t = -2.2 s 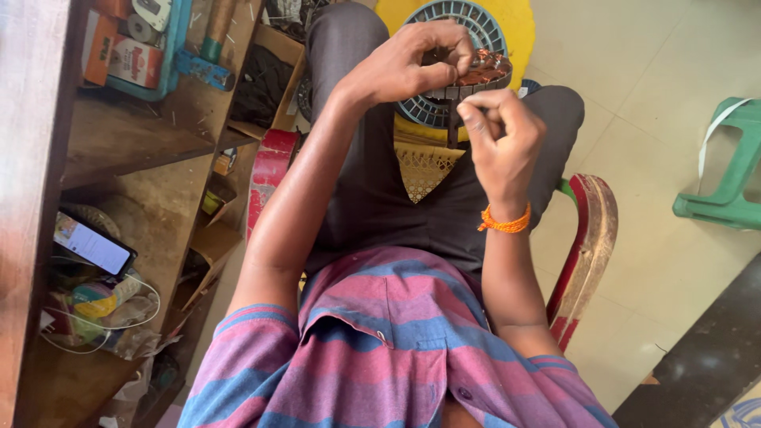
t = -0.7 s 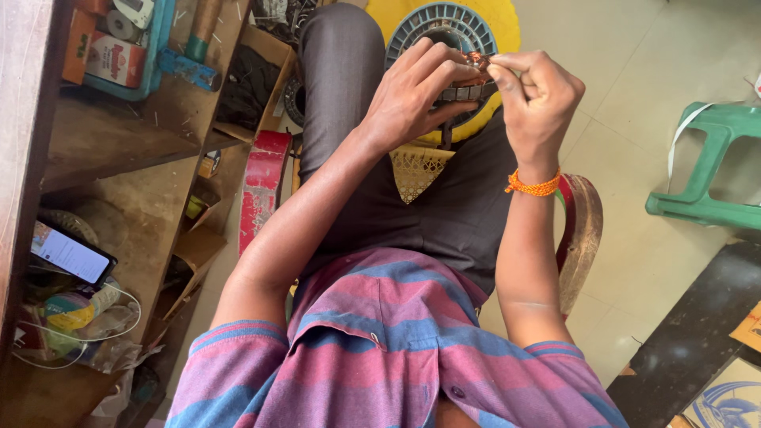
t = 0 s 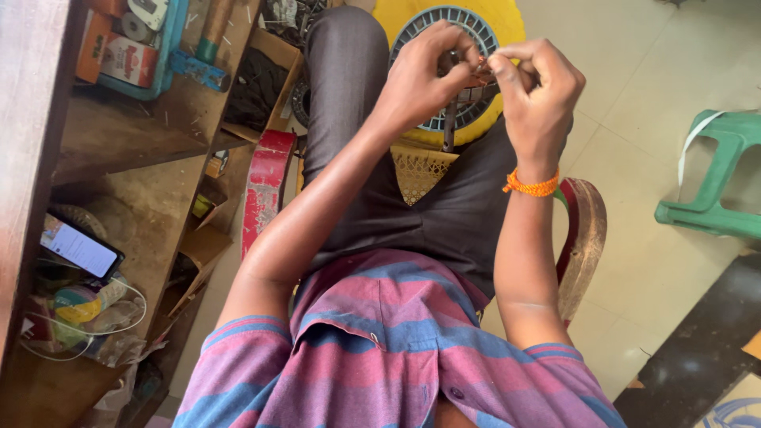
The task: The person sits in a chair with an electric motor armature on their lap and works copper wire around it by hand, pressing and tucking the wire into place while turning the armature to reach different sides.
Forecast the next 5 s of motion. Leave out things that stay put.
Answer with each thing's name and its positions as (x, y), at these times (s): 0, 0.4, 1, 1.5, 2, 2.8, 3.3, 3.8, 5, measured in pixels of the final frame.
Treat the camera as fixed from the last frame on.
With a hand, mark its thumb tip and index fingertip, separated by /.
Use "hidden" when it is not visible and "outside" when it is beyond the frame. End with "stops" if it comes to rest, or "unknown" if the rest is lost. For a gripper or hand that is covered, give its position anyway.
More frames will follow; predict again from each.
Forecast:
copper-wound motor armature: (459, 74) (461, 80) (460, 78) (453, 78) (451, 79) (437, 67) (434, 64) (435, 65) (456, 63)
left hand: (470, 67)/(466, 61) (448, 78)/(452, 71) (437, 110)/(461, 65) (440, 89)/(482, 62) (437, 92)/(463, 70) (442, 103)/(434, 94) (443, 88)/(427, 93) (443, 83)/(429, 88) (447, 87)/(482, 7)
right hand: (493, 54)/(504, 56) (456, 113)/(466, 114) (448, 107)/(452, 107) (456, 103)/(459, 106) (450, 101)/(451, 105) (464, 114)/(468, 109) (451, 48)/(465, 50) (437, 34)/(448, 34) (516, 49)/(520, 50)

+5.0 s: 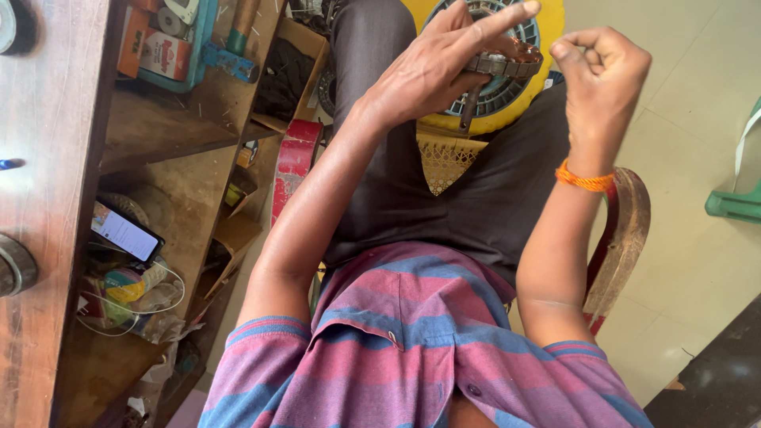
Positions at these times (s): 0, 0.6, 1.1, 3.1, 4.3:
left hand: (480, 84)/(521, 3) (482, 88)/(507, 7) (463, 106)/(503, 87) (507, 78)/outside (491, 86)/(519, 18)
right hand: (556, 42)/(560, 43) (514, 116)/(517, 113) (485, 109)/(487, 107) outside/(540, 10) (484, 116)/(487, 115)

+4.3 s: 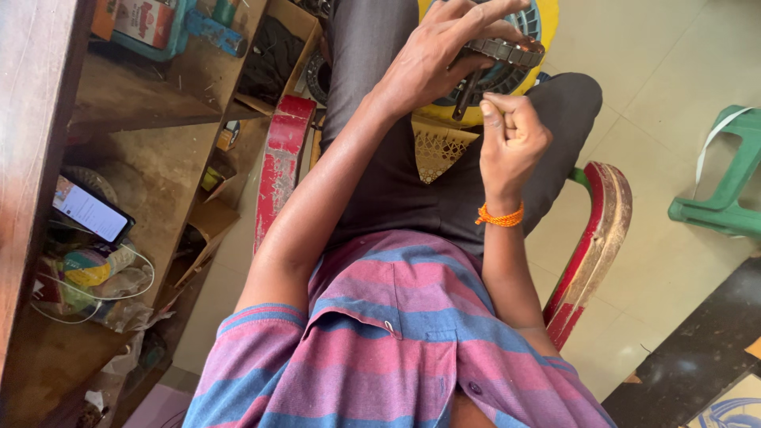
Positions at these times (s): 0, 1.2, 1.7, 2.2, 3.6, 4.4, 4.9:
copper-wound motor armature: (495, 45) (476, 43) (484, 39) (498, 45) (498, 49) (497, 43) (496, 39)
left hand: (497, 65)/outside (482, 62)/(465, 71) (497, 70)/(482, 61) (495, 66)/outside (493, 70)/(533, 37) unknown
right hand: (486, 97)/(489, 96) (500, 10)/(501, 10) outside (552, 22)/(555, 21) (564, 58)/(567, 64) unknown

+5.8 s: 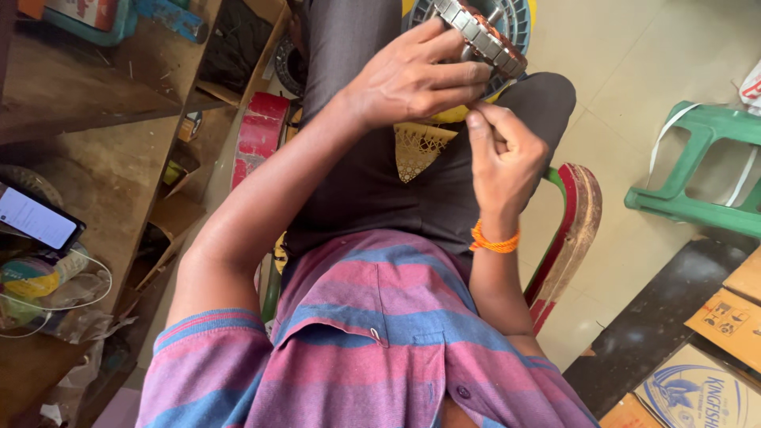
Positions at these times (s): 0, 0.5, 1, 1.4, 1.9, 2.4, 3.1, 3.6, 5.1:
left hand: (460, 100)/(475, 92) (461, 67)/(449, 68) (474, 67)/(463, 59) (470, 51)/(505, 13) (472, 54)/(495, 34) (471, 36)/(497, 29) (459, 53)/(495, 21) (461, 52)/(494, 25) (446, 36)/(506, 20)
right hand: (475, 113)/(475, 106) (501, 37)/(504, 40) outside (533, 17)/(534, 20) (530, 94)/(534, 94) (557, 34)/(558, 40) (551, 58)/(550, 58) (527, 114)/(530, 115) (548, 53)/(546, 50)

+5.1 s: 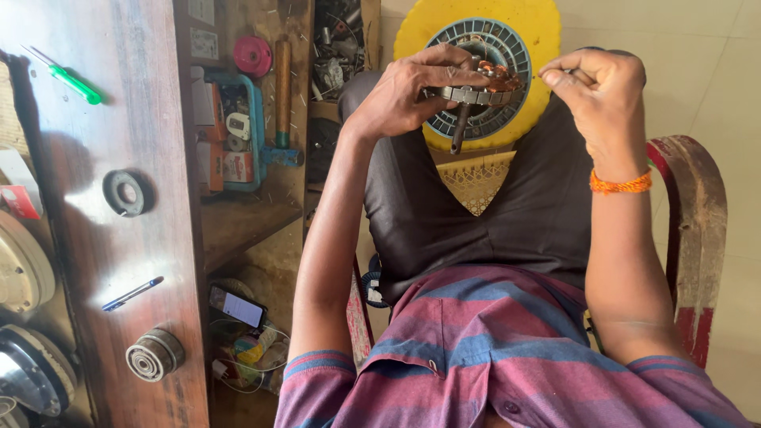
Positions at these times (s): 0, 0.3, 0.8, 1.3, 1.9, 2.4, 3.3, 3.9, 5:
left hand: (449, 107)/(486, 78) (451, 110)/(483, 81) (448, 111)/(479, 83) (459, 136)/(472, 100) (468, 128)/(460, 126) (477, 110)/(470, 116) (473, 113)/(490, 86) (473, 115)/(493, 82) (475, 124)/(491, 90)
right hand: (549, 75)/(546, 72) (555, 101)/(551, 101) (482, 151)/(482, 145) (463, 146)/(463, 140) (503, 125)/(506, 123) (499, 62)/(503, 66) (545, 99)/(553, 106) (543, 77)/(548, 77) (468, 142)/(472, 139)

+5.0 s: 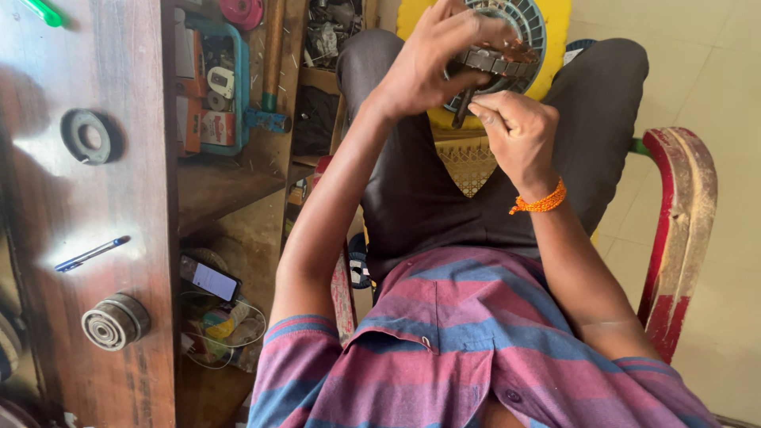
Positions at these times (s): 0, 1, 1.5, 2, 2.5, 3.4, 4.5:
left hand: (483, 84)/(506, 45) (479, 72)/(468, 82) (492, 66)/outside (488, 72)/outside (486, 69)/outside (486, 67)/(486, 0) (476, 95)/(483, 86)
right hand: (474, 104)/(479, 101) (507, 31)/(503, 27) (536, 34)/(538, 33) (558, 40)/(561, 36) (564, 81)/(561, 75) (518, 97)/(514, 88) (524, 98)/(527, 99)

